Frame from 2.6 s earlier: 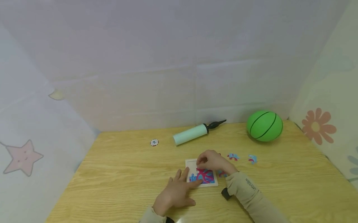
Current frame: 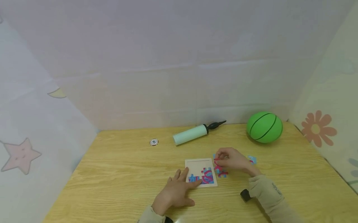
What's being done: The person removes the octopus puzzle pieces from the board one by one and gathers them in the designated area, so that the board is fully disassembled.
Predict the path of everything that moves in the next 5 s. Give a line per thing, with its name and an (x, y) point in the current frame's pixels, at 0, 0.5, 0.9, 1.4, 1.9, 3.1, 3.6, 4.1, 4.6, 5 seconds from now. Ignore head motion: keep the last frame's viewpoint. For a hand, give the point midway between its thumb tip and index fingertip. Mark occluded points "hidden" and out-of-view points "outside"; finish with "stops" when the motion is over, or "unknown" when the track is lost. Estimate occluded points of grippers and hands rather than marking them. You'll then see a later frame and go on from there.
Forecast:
pink octopus center puzzle piece: (218, 167) (236, 171) (238, 173) stops
blue and pink edge puzzle piece: (207, 172) (207, 172) (207, 172) (207, 172) (207, 172) (208, 172) (208, 173) (208, 170) (210, 166) (225, 165)
right hand: (211, 162) (228, 165) (229, 167) (230, 166) (215, 163) (201, 168) (201, 168) (202, 170) (207, 164) (221, 163)

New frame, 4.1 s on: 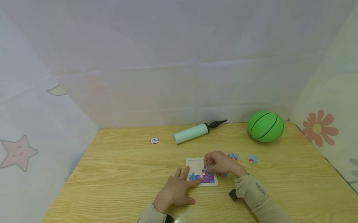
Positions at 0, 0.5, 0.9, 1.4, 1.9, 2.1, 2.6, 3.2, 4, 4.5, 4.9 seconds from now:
blue and pink edge puzzle piece: (208, 169) (210, 165) (225, 164) (247, 168) (257, 172) stops
right hand: (202, 168) (207, 163) (221, 162) (242, 164) (250, 170) (251, 170) (251, 170) (229, 164) (186, 171) stops

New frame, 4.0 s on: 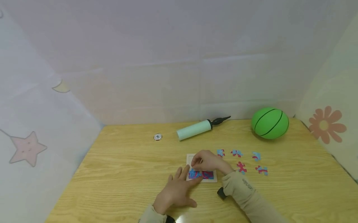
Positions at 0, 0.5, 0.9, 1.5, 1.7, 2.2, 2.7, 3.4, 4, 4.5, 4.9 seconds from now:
blue and purple corner puzzle piece: (192, 174) (191, 174) (192, 174) (192, 174) (192, 174) (201, 165) (218, 172) (229, 184) stops
right hand: (189, 168) (188, 169) (188, 169) (188, 170) (188, 170) (197, 162) (213, 168) (221, 180) (220, 177) (203, 169) (192, 169)

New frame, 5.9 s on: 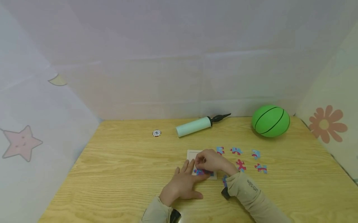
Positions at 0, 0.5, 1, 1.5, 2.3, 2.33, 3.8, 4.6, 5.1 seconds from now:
blue and magenta edge puzzle piece: (199, 172) (197, 170) (209, 163) (226, 166) (242, 179) (242, 179) (246, 183) stops
right hand: (192, 167) (192, 169) (204, 162) (221, 165) (237, 179) (237, 179) (209, 165) (201, 168) (201, 168)

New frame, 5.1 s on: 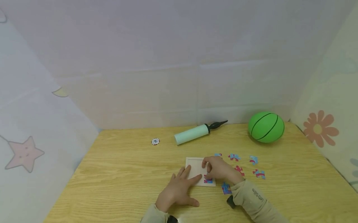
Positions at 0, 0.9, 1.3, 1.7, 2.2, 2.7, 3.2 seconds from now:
magenta and purple corner puzzle piece: (208, 179) (208, 179) (208, 179) (209, 177) (218, 176) (241, 173) (265, 188)
right hand: (200, 173) (201, 176) (202, 176) (202, 176) (212, 174) (235, 171) (257, 184)

